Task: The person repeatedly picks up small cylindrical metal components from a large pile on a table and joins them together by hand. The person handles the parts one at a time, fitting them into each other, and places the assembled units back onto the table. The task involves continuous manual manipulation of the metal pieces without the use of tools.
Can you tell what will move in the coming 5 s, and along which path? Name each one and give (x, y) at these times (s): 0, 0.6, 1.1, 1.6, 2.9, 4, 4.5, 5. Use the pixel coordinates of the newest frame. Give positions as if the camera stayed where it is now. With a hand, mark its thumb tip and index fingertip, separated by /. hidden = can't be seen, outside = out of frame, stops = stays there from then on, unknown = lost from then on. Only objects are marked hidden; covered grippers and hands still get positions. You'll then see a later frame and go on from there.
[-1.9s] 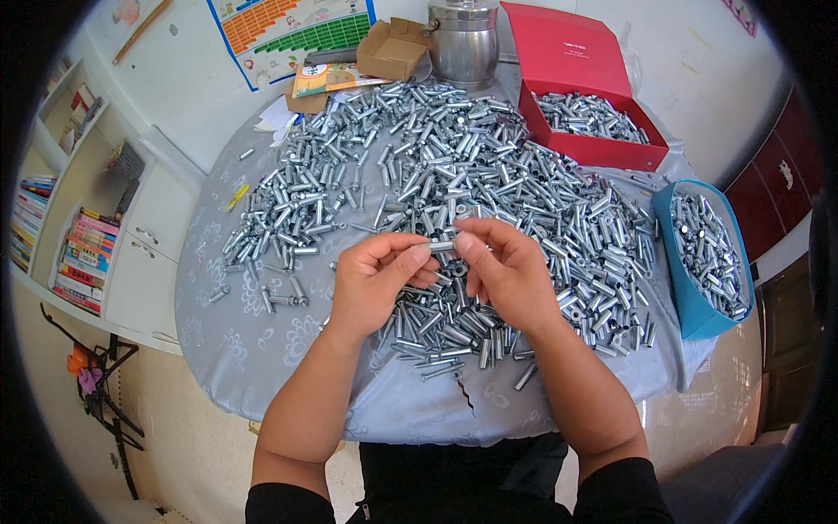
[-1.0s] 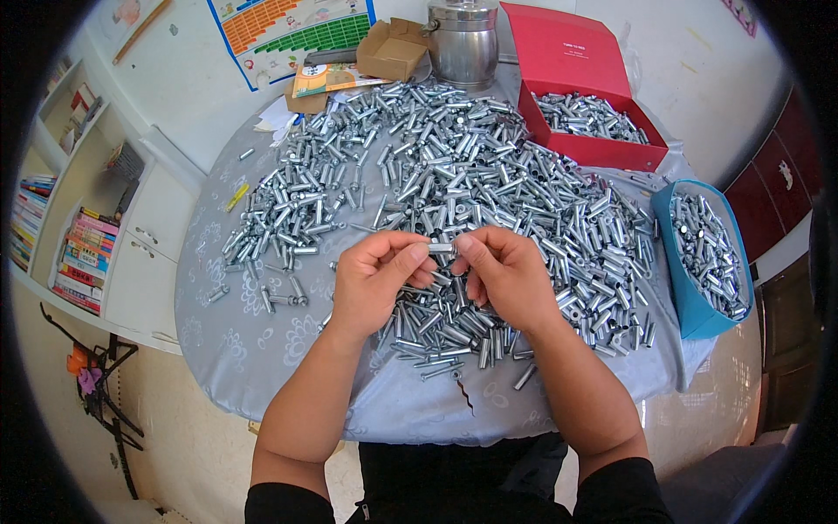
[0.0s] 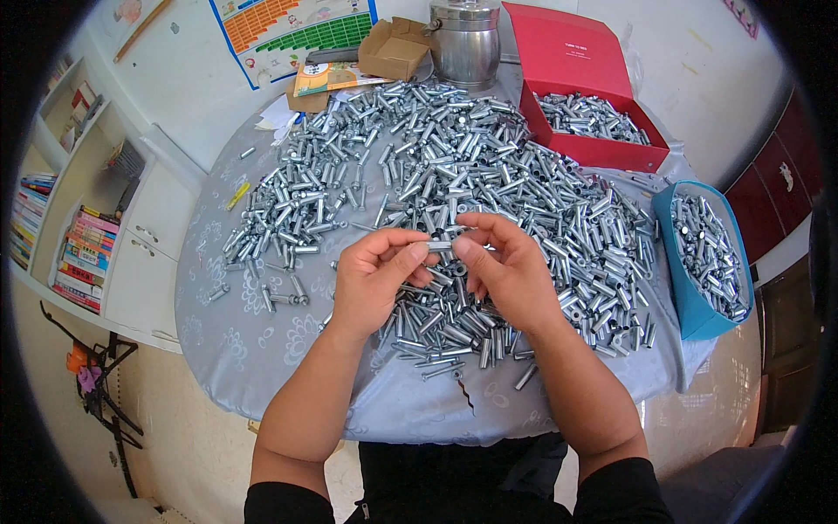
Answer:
left hand: (417, 247)/(426, 239) (418, 245)/(425, 238) (412, 241)/(420, 232) (422, 249)/(427, 241) (401, 234)/(407, 232) (418, 246)/(422, 225) (415, 244)/(424, 244) (414, 241)/(423, 251)
right hand: (459, 248)/(457, 240) (461, 249)/(461, 223) (463, 250)/(463, 237) (458, 252)/(455, 243) (466, 243)/(469, 246) (462, 243)/(456, 250) (461, 245)/(457, 234) (461, 245)/(455, 237)

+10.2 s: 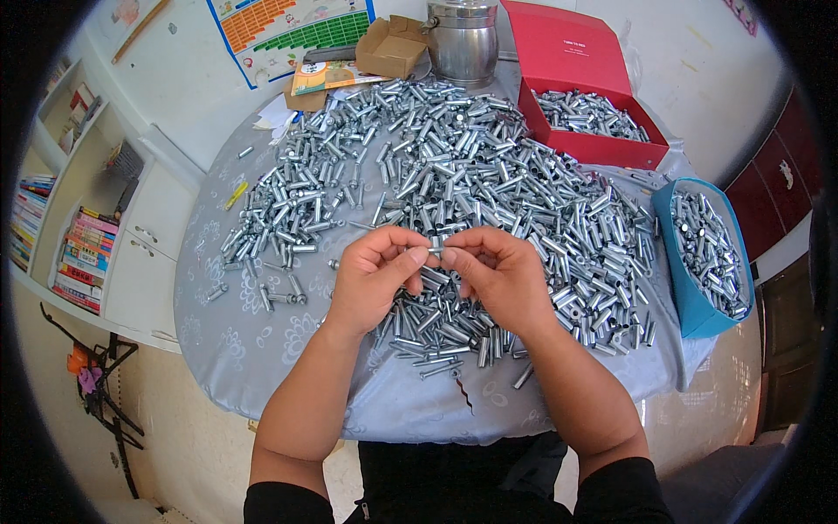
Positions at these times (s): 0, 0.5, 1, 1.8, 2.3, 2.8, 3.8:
silver metal sleeve anchor: (436, 250) (545, 188) hidden hidden hidden hidden hidden
silver metal sleeve anchor: hidden hidden (378, 243) (392, 229) (432, 243) (440, 250) (444, 253)
left hand: (418, 247)/(424, 243) (358, 236)/(356, 229) (378, 251)/(372, 233) (388, 231)/(387, 205) (417, 247)/(420, 234) (416, 250)/(421, 248) (430, 261)/(430, 251)
right hand: (454, 252)/(452, 243) (538, 207)/(549, 184) (523, 207)/(520, 193) (494, 219)/(483, 219) (460, 240)/(455, 269) (459, 242)/(458, 265) (466, 235)/(464, 273)

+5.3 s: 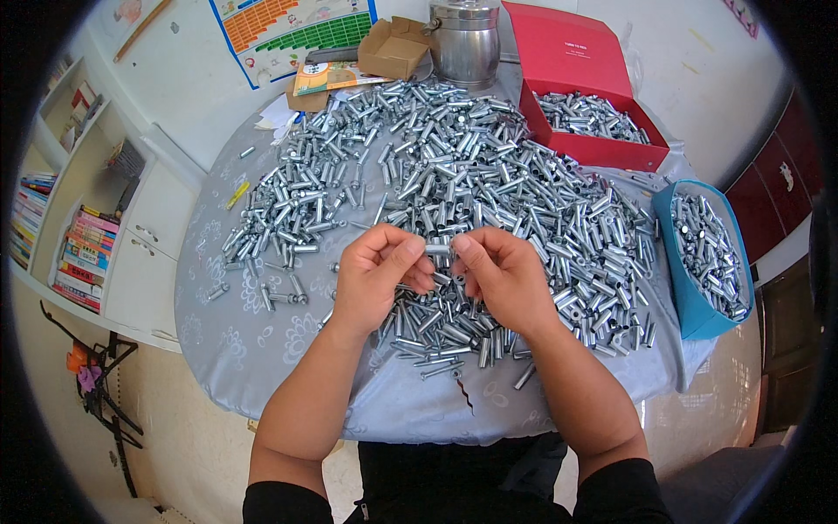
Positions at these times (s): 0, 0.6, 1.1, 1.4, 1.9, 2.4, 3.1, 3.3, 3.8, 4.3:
silver metal sleeve anchor: (437, 249) (432, 246) (435, 247) (435, 244) (433, 241) (433, 236) (455, 231) (446, 240) (531, 191) hidden
left hand: (414, 240)/(419, 248) (410, 238)/(416, 241) (412, 239)/(418, 242) (411, 238)/(418, 241) (409, 235)/(414, 239) (404, 235)/(410, 230) (404, 234)/(407, 234) (417, 245)/(421, 241) (357, 219)/(359, 219) (353, 305)/(358, 283)
right hand: (456, 250)/(453, 244) (453, 256)/(451, 243) (453, 253)/(452, 240) (455, 252)/(452, 242) (459, 255)/(461, 224) (463, 249)/(465, 233) (474, 232)/(474, 224) (466, 241)/(464, 231) (534, 207)/(537, 190) (519, 212)/(519, 192)

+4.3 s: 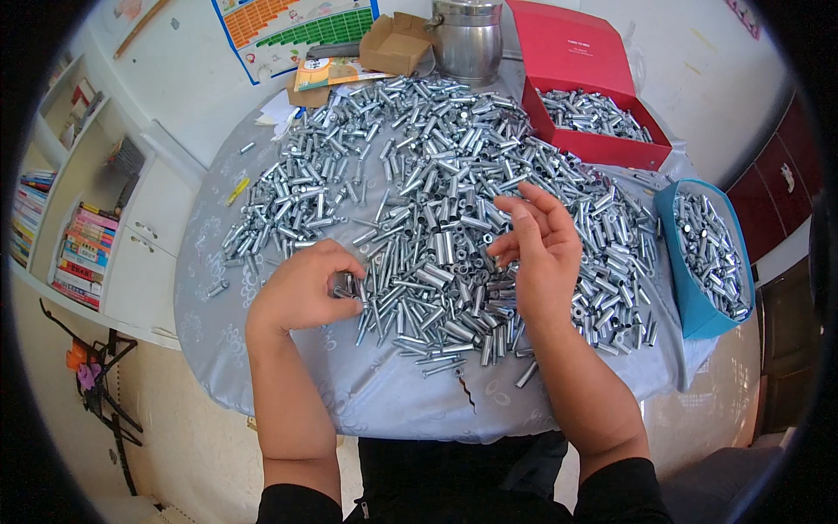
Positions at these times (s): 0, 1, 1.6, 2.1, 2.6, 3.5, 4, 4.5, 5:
silver metal sleeve anchor: (357, 291) (430, 248) (438, 245) (441, 239) (439, 244) (442, 251) (436, 243) (439, 248) (436, 238)
left hand: (353, 302)/(358, 280) (423, 262)/(424, 240) (423, 250)/(429, 241) (414, 244)/(424, 233) (415, 245)/(423, 235) (420, 247)/(429, 239) (412, 240)/(423, 232) (414, 242)/(425, 236) (409, 237)/(420, 230)
right hand: (523, 208)/(522, 188) (455, 249)/(454, 257) (458, 252)/(452, 242) (463, 238)/(456, 236) (463, 243)/(456, 245) stops

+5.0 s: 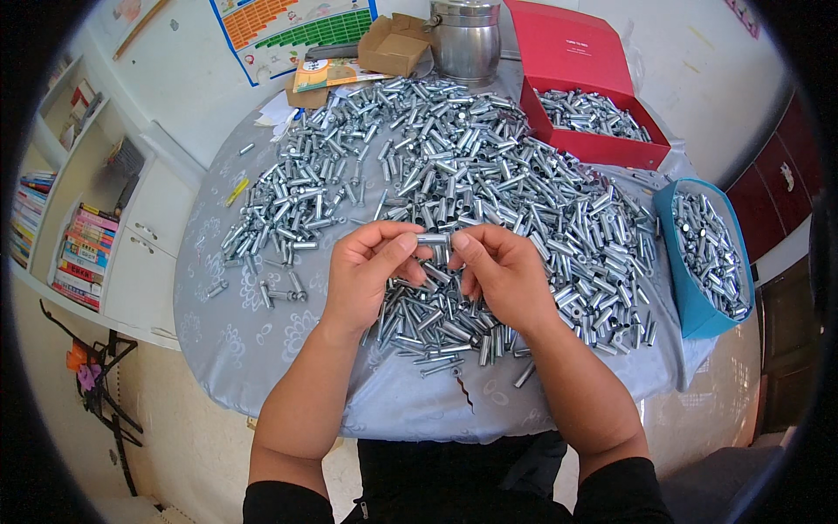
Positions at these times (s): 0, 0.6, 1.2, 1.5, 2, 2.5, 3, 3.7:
silver metal sleeve anchor: (433, 238) (429, 242) (420, 244) (420, 239) (436, 242) (438, 236) (497, 220) hidden
left hand: (406, 238)/(418, 231) (402, 228)/(410, 252) (396, 220)/(399, 259) (391, 220)/(398, 254) (415, 241)/(421, 241) (407, 239)/(414, 231) (357, 232)/(357, 227) (342, 264)/(343, 252)
right hand: (456, 249)/(452, 241) (456, 256)/(454, 235) (451, 259)/(451, 229) (455, 254)/(459, 229) (449, 260)/(448, 236) (464, 240)/(464, 227) (509, 214)/(507, 208) (518, 211)/(515, 200)

